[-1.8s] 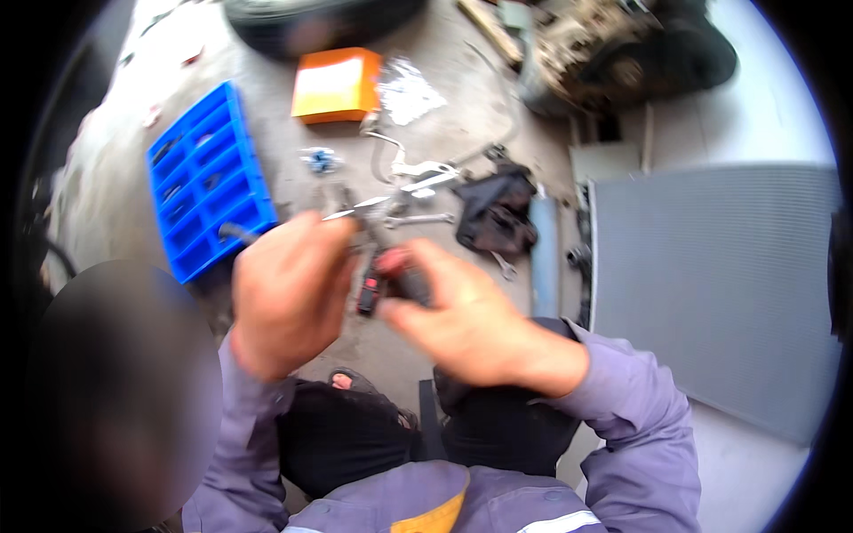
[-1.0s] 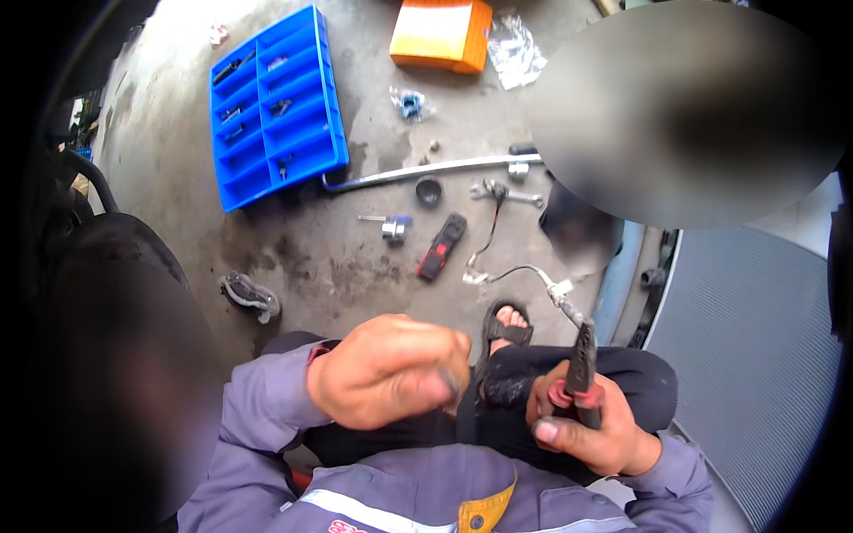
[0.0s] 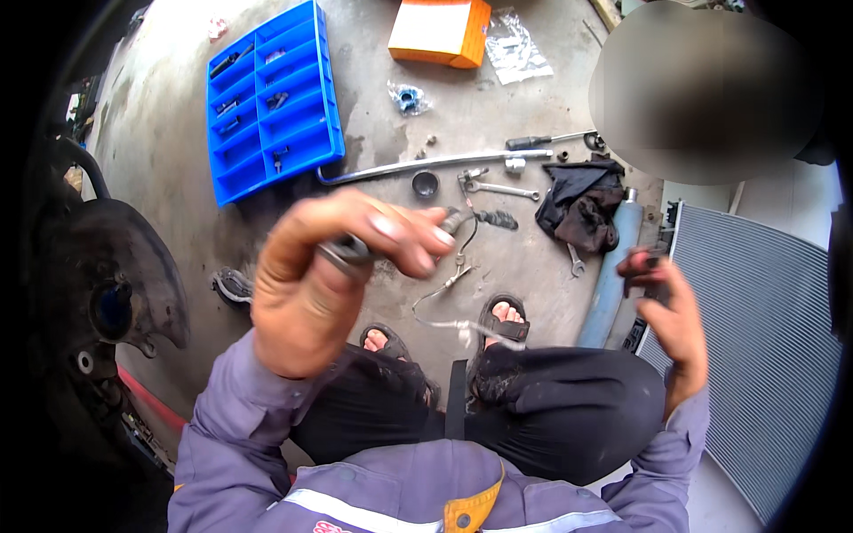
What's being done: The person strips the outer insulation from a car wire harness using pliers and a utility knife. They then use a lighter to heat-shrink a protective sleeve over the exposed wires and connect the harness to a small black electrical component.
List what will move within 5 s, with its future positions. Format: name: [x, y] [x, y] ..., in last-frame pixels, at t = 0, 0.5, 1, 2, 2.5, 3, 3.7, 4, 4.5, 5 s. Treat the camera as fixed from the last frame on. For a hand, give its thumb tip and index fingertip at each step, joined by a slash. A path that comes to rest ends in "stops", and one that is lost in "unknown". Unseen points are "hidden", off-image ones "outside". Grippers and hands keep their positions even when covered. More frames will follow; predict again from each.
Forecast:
red-handled pliers: [645, 270] [533, 300] [533, 300] [533, 300] [533, 300] [533, 300] [532, 290] [560, 264] [574, 204] [519, 233]
wire harness in corrugated sleeve: [400, 237] [383, 247] [396, 216] [388, 233] [399, 211] [425, 212] [447, 239] [452, 227] [481, 257] [461, 234]
left hand: [338, 293]/[392, 235] [259, 205]/[313, 178] [308, 198]/[337, 152] [371, 219]/[413, 189] [397, 226]/[436, 217] [401, 237]/[425, 219] [435, 259]/[449, 261] [428, 251]/[453, 252] [455, 289]/[475, 278] [431, 271]/[454, 273]
right hand: [637, 310]/[625, 266] [525, 293]/[531, 251] [511, 251]/[493, 230] [428, 350]/[409, 320] [427, 370]/[410, 345] [436, 343]/[419, 300] [534, 310]/[548, 288] [564, 273]/[556, 260] [516, 232]/[525, 194] [503, 247]/[500, 225]

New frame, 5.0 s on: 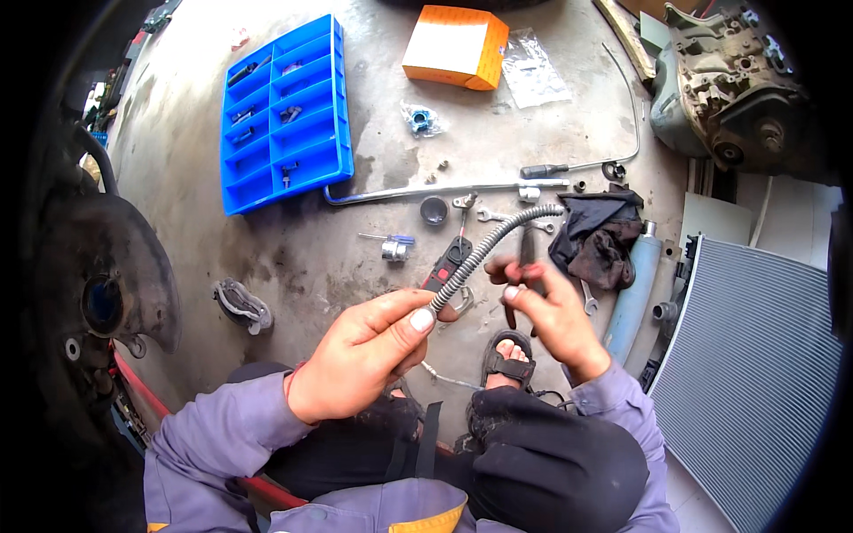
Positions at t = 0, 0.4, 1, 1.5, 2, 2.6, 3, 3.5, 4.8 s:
red-handled pliers: [524, 276] [518, 284] [479, 306] [507, 274] [504, 261] [489, 277] [500, 287] [496, 280] [564, 305]
wire harness in corrugated sleeve: [460, 273] [459, 276] [449, 266] [433, 239] [444, 283] [447, 297] [441, 293] [469, 273] [369, 219]
left hand: [424, 312]/[451, 315] [430, 316]/[450, 311] [452, 298]/[462, 272] [440, 283]/[446, 261] [433, 320]/[432, 295] [435, 327]/[435, 302] [430, 312]/[439, 271] [477, 276]/[467, 275] [389, 196]/[440, 224]
right hand: [508, 287]/[507, 263] [499, 307]/[481, 280] [471, 340]/[442, 289] [498, 320]/[486, 277] [510, 301]/[501, 250] [473, 303]/[480, 289] [480, 313]/[486, 299] [493, 300]/[494, 278] [480, 374]/[461, 320]

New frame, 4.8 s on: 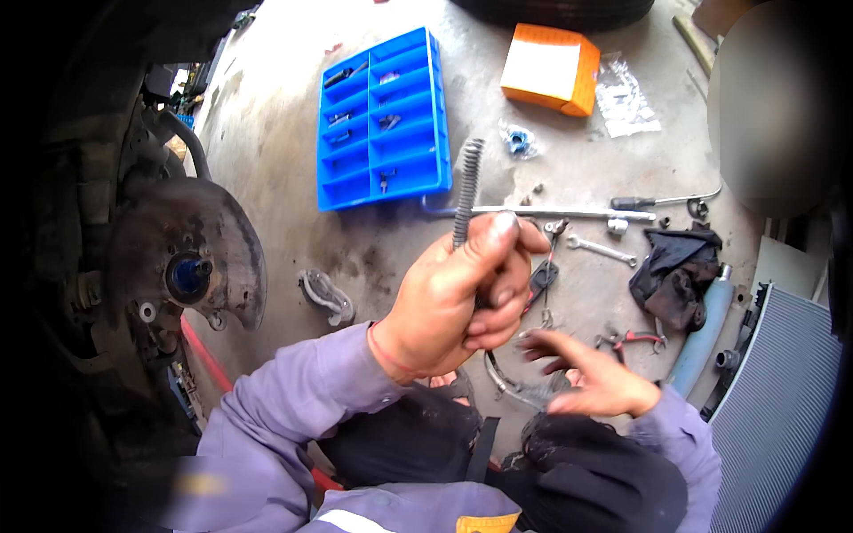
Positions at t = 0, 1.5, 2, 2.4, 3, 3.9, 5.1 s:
wire harness in corrugated sleeve: [467, 240] [481, 223] [496, 298] [495, 231] [543, 329] [534, 385] [583, 374]
black cable with connector: [603, 430] [603, 430] [603, 430] [603, 430] [603, 430] hidden [621, 445]
left hand: [489, 221]/[533, 253] [501, 228]/[509, 273] [475, 183]/[490, 245] [523, 231]/[527, 282] [537, 365]/[517, 378] [550, 371]/[563, 347] [582, 371]/[577, 371]
right hand: [544, 399]/[536, 343] [516, 351]/[506, 335] [520, 344]/[506, 342] [518, 329]/[510, 326] [581, 333]/[580, 283] [542, 373]/[547, 354] [621, 448]/[617, 452]

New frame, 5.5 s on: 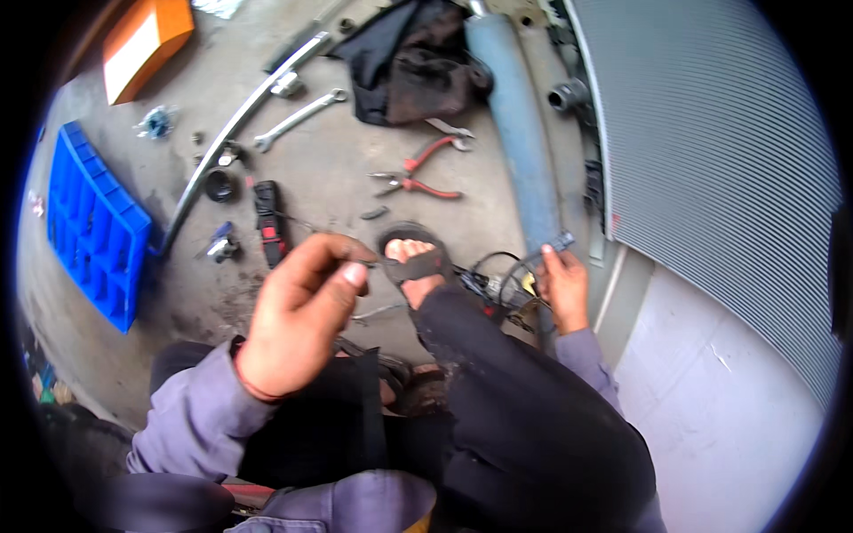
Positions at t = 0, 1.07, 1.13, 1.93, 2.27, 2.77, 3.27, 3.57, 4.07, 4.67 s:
wire harness in corrugated sleeve: [371, 265] [281, 322] [286, 323] [292, 322] [223, 278] hidden [249, 158] [258, 179] [248, 209] [218, 255]
left hand: [359, 270]/[365, 264] [268, 325]/[276, 320] [276, 327]/[282, 321] [289, 341]/[279, 319] [229, 305]/[202, 257] [233, 452]/[217, 431] [349, 465]/[355, 457] [290, 454]/[269, 436] [264, 393]/[239, 371] [297, 404]/[270, 383]
right hand: [543, 248]/[541, 261] [289, 328]/[287, 308] [294, 327]/[291, 307] [295, 323]/[302, 306] [225, 245]/[207, 231] unknown

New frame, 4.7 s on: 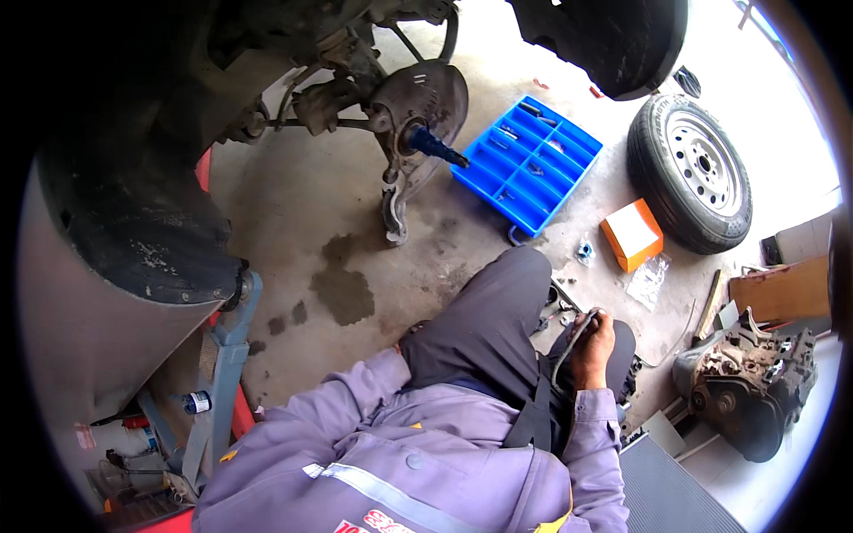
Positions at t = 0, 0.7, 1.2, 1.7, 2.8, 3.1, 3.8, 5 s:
wire harness in corrugated sleeve: [570, 344] [496, 328] [502, 322] [559, 338] [551, 261] [570, 257] [559, 247] [563, 263]
teal lighter: hidden hidden [389, 352] [400, 296] [577, 280] [579, 277] [583, 284] [571, 285]
left hand: [459, 349]/[468, 331] [420, 369]/[428, 348] [394, 360]/[406, 337] [403, 309]/[411, 293] [566, 260]/[577, 256] [562, 259]/[571, 259] [556, 254]/[562, 249] [555, 258]/[552, 272]
right hand: [603, 311]/[590, 310] [491, 344]/[498, 327] [497, 336]/[501, 319] [571, 290]/[539, 292] [588, 269]/[574, 262] [584, 270]/[580, 266] [558, 281]/[567, 274] [589, 266]/[569, 272]

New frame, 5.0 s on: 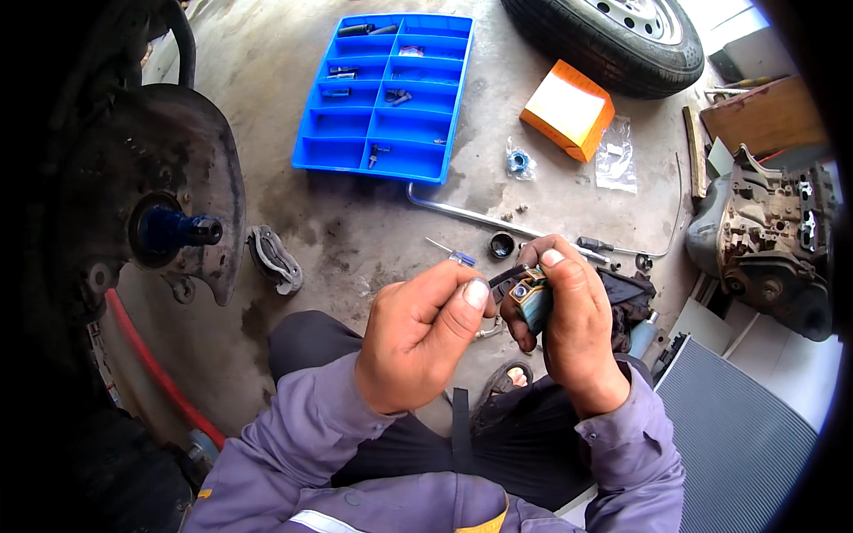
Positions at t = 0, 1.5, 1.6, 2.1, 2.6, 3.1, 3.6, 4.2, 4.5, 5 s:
wire harness in corrugated sleeve: [498, 281] [501, 275] [500, 276] [498, 274] [451, 294] [449, 291] [468, 319] [486, 306] [493, 300] [491, 287]
teal lighter: [532, 301] [526, 299] [526, 300] [522, 297] [522, 296] [548, 266] [555, 338] [598, 268] [539, 333] [524, 328]
left hand: [478, 288]/[486, 302] [479, 280]/[482, 297] [479, 280]/[482, 300] [481, 281]/[486, 307] [486, 290]/[484, 283] [485, 289]/[486, 282] [495, 321]/[491, 315] [466, 308]/[476, 326] [474, 308]/[476, 308] [472, 294]/[473, 292]
right hand: [552, 248]/[519, 272] [545, 248]/[516, 271] [544, 248]/[515, 271] [540, 250]/[511, 271] [540, 247]/[512, 272] [563, 242]/[531, 245] [523, 336]/[523, 300] [575, 266]/[578, 262] [551, 279]/[517, 322] [538, 273]/[513, 302]

